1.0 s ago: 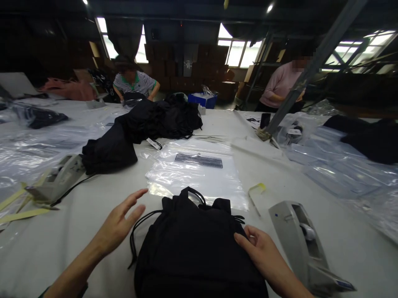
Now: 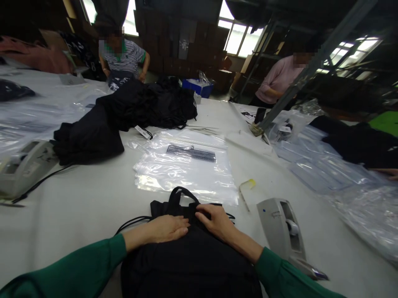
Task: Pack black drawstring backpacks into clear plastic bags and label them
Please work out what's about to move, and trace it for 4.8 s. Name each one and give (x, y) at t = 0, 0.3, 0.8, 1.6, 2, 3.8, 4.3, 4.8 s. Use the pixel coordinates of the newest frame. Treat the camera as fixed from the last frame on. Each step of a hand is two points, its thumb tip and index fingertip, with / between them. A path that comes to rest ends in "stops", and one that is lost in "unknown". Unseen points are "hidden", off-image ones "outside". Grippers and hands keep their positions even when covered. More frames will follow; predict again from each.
black drawstring backpack: (190, 258) (192, 250) (191, 254) (185, 250) (201, 246) (197, 204) (196, 224) (195, 251)
left hand: (188, 230)/(193, 226) (189, 236)/(193, 233) (189, 238)/(194, 232) (185, 213)/(187, 208) (187, 234)/(189, 241) (192, 206)/(192, 201) unknown
right hand: (197, 213)/(195, 208) (189, 204)/(190, 188) (202, 200)/(197, 197) (207, 239)/(206, 249) (202, 191)/(198, 187) unknown

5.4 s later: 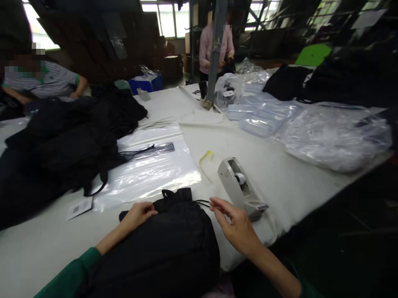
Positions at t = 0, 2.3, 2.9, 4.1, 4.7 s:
black drawstring backpack: (160, 250) (167, 234) stops
clear plastic bag: hidden (149, 154) (146, 165) (142, 170) (147, 179)
left hand: (156, 212)/(152, 216) (144, 158)/(146, 158) (140, 165)/(141, 170) (102, 173)/(95, 175) (120, 214)/(117, 215)

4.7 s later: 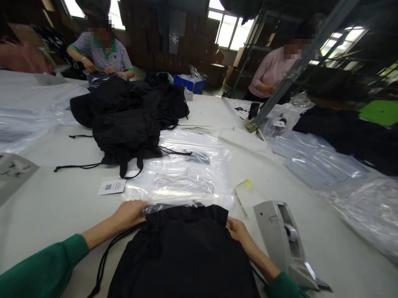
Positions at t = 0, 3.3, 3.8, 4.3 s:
black drawstring backpack: (183, 257) (172, 227) hidden hidden
clear plastic bag: (183, 187) (162, 272) hidden hidden
right hand: (221, 222)/(223, 229) outside/(241, 287) outside outside

